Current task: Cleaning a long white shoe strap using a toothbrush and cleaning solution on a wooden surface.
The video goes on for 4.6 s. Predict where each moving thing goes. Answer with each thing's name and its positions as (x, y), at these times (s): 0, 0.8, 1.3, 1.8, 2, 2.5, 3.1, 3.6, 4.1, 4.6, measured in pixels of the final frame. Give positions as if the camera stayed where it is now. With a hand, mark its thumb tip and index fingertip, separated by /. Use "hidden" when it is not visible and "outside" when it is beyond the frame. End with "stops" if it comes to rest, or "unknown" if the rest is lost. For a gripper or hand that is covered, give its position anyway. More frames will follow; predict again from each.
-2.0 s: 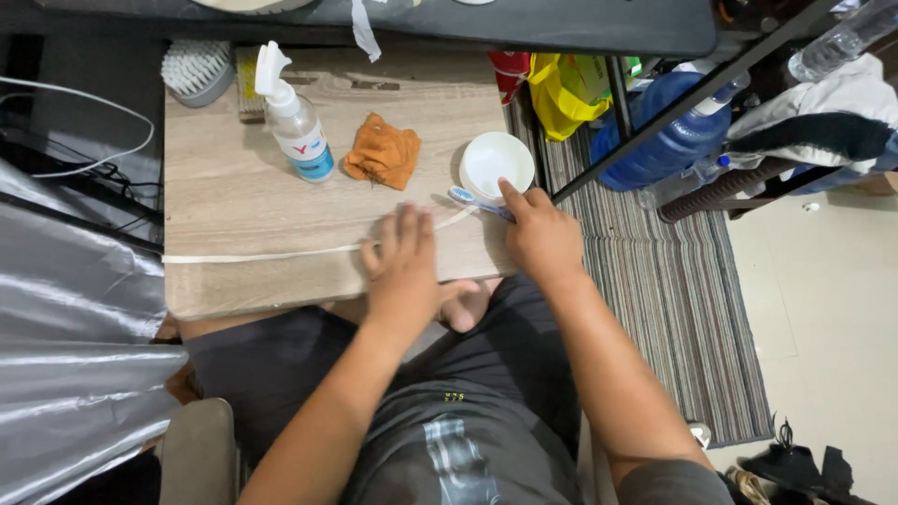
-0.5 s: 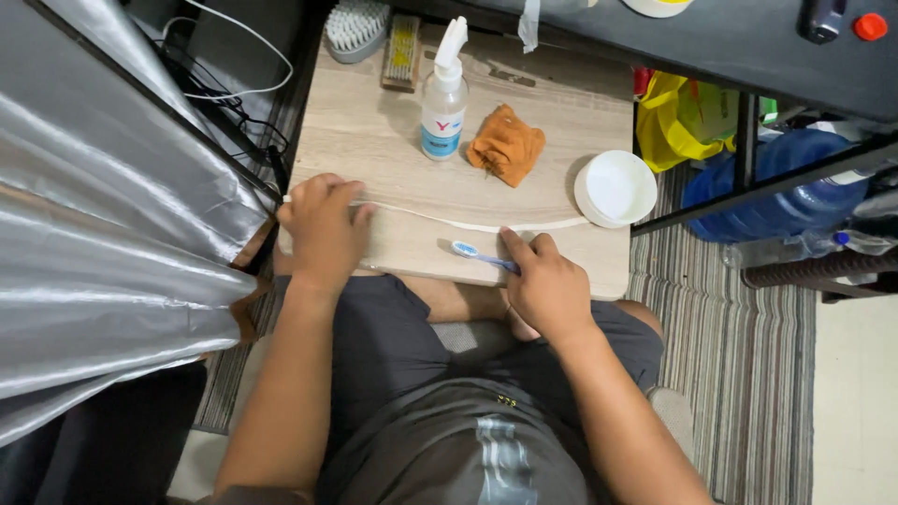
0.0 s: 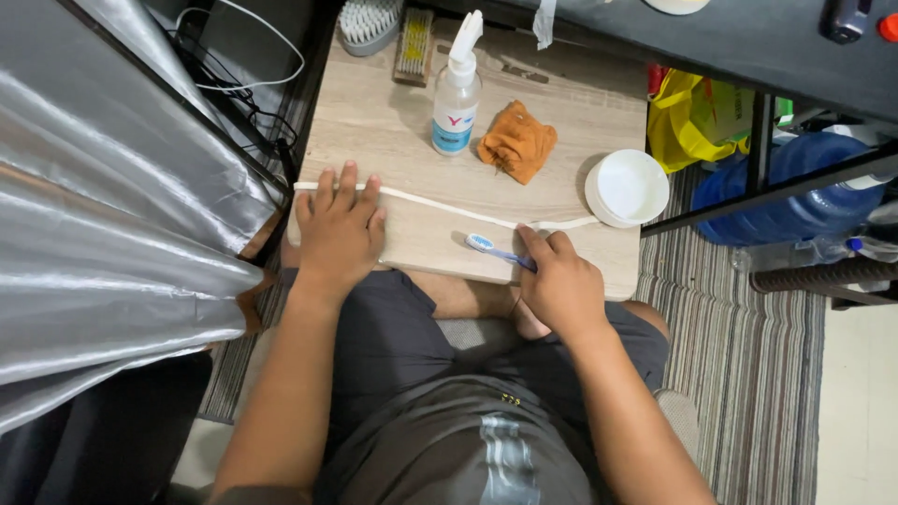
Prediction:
blue toothbrush: (505, 254) (528, 241) (586, 175) (503, 45) (484, 16) (565, 230) (520, 228) (516, 213) (517, 215) (542, 161)
clear spray bottle with blue label: (455, 101) (455, 101) (455, 101) (455, 101) (454, 93) (550, 331) (524, 321) (524, 312) (528, 311) (519, 258)
left hand: (381, 211)/(376, 183) (439, 256)/(423, 204) (423, 241)/(412, 201) (409, 230)/(404, 203) (402, 231)/(406, 208) (409, 239)/(410, 210) (434, 246)/(439, 221) stops
right hand: (529, 270)/(523, 232) (532, 266)/(537, 237) (601, 217)/(588, 196) (433, 102)/(510, 34) (425, 68)/(484, 14) (524, 268)/(512, 264) (487, 261)/(491, 274) (483, 248)/(492, 265) (487, 251)/(497, 267) (481, 208)/(514, 205)

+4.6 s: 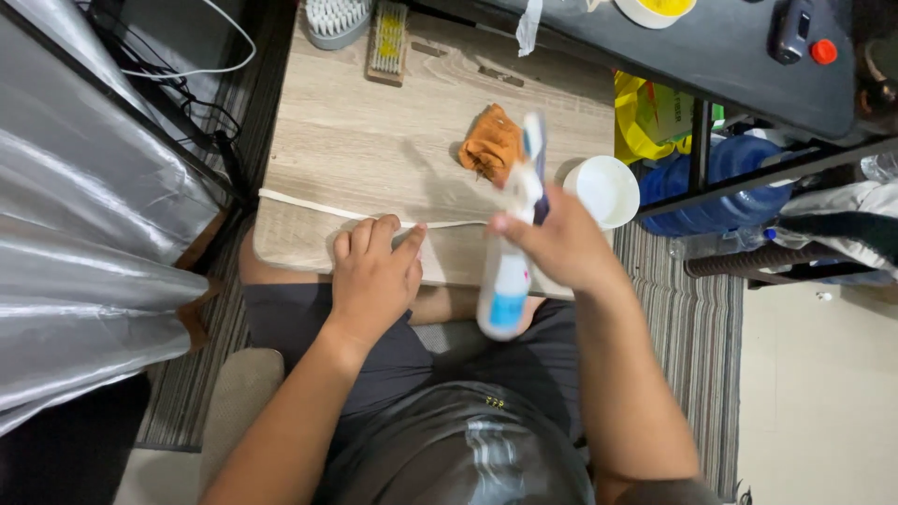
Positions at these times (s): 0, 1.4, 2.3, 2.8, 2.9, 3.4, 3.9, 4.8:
blue toothbrush: (537, 168) (471, 263) (482, 260) (464, 263) (466, 260) (466, 260) (508, 248) (473, 259)
clear spray bottle with blue label: (509, 264) (416, 112) stops
long white shoelace: (422, 224) (427, 242) stops
left hand: (416, 254)/(422, 231) (439, 292)/(431, 247) (424, 286)/(431, 247) (425, 285)/(432, 246) (424, 285)/(430, 247) (424, 286)/(429, 245) (426, 286)/(429, 244) (430, 292)/(425, 246)
right hand: (478, 217)/(507, 211) (488, 297)/(486, 276) (499, 300)/(499, 281) (486, 306)/(482, 284) (486, 306)/(486, 285) (481, 297)/(482, 284) (522, 288)/(522, 271) (488, 294)/(489, 282)

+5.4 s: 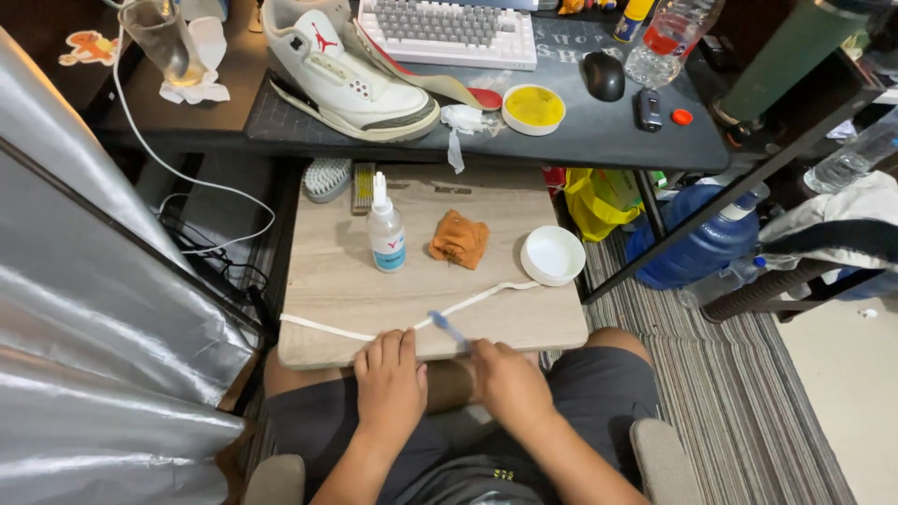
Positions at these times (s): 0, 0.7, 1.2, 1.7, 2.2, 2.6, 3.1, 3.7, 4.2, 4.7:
blue toothbrush: (457, 337) (462, 330) (469, 331) (478, 326) (507, 307) (454, 335) (454, 338) (481, 318) (491, 310) (464, 330)
right hand: (475, 367)/(474, 352) (480, 366)/(481, 348) (484, 353)/(499, 353) (489, 346)/(508, 351) (519, 324)/(533, 332) (469, 353)/(484, 357) (471, 357)/(485, 362) (493, 336)/(509, 342) (506, 327)/(519, 333) (479, 350)/(491, 351)

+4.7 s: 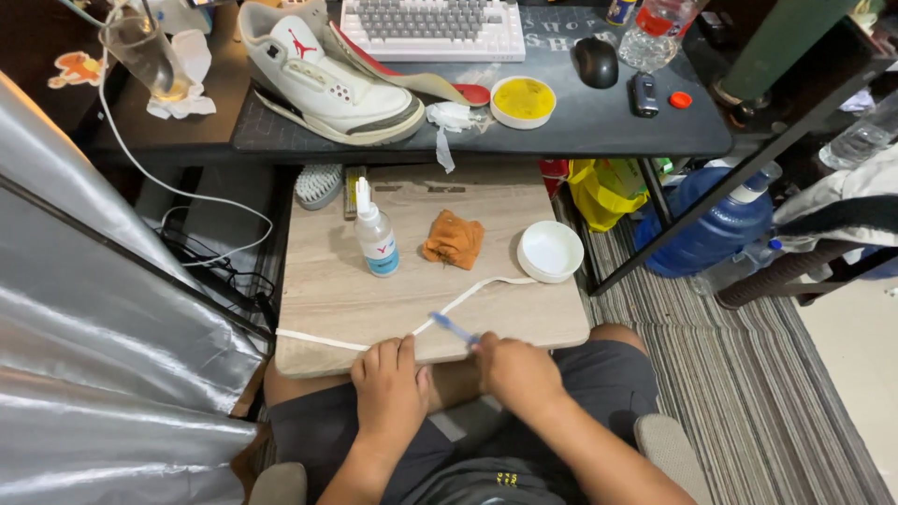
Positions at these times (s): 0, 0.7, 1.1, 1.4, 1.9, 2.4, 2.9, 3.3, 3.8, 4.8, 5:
blue toothbrush: (462, 332) (449, 343) (498, 305) (439, 342) (459, 324) (485, 308) (479, 315) (439, 341) (484, 307) (461, 333) (492, 311)
right hand: (478, 352)/(491, 352) (467, 362)/(482, 364) (511, 326)/(525, 333) (458, 361)/(473, 364) (475, 344)/(488, 346) (498, 327)/(512, 334) (496, 334)/(507, 336) (458, 358)/(475, 356) (500, 326)/(515, 329) (478, 359)/(490, 352) (504, 330)/(519, 335)

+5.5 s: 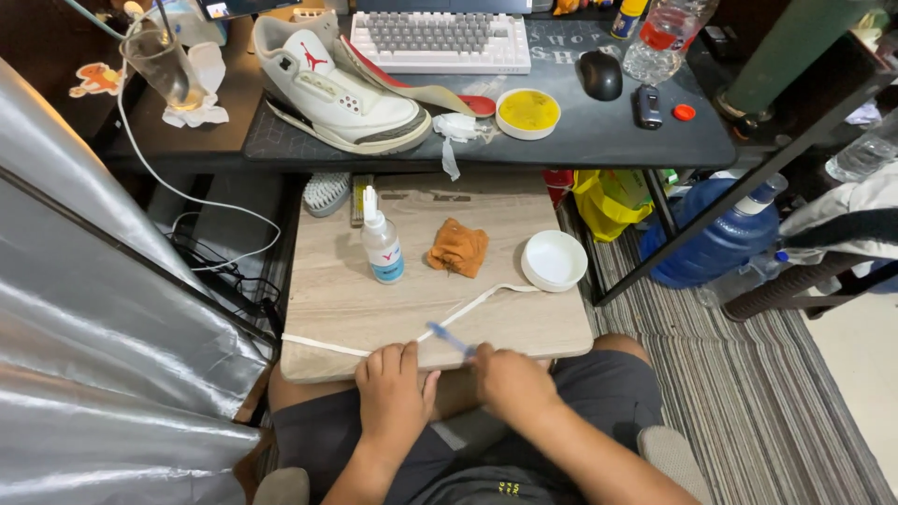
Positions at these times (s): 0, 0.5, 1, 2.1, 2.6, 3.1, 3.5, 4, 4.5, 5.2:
blue toothbrush: (457, 345) (456, 348) (504, 310) (455, 347) (463, 334) (504, 310) (459, 349) (468, 334) (497, 317) (482, 326)
right hand: (473, 362)/(487, 364) (470, 368)/(485, 369) (518, 328)/(531, 337) (474, 366)/(486, 367) (483, 360)/(495, 358) (517, 327)/(531, 338) (472, 371)/(486, 371) (485, 357)/(499, 359) (508, 334)/(525, 342) (502, 349)/(510, 346)

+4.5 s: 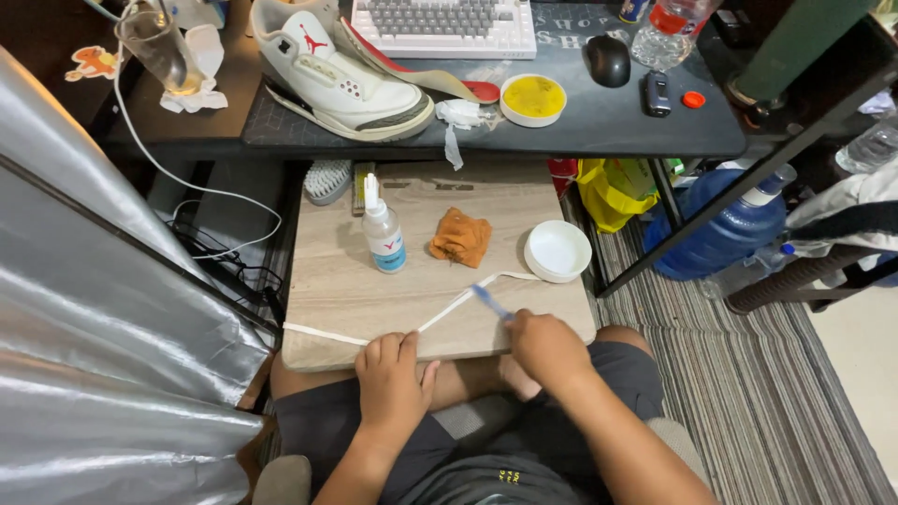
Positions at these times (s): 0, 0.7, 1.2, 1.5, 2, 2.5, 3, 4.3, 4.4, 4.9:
blue toothbrush: (498, 307) (483, 316) (449, 339) (504, 300) (476, 317) (449, 338) (504, 299) (510, 298) (515, 295) (477, 319)
right hand: (509, 324)/(526, 332) (503, 339)/(511, 336) (467, 358)/(484, 358) (515, 315)/(531, 326) (497, 352)/(504, 340) (468, 355)/(484, 356) (517, 316)/(531, 324) (523, 315)/(537, 323) (526, 309)/(539, 319) (496, 352)/(507, 340)

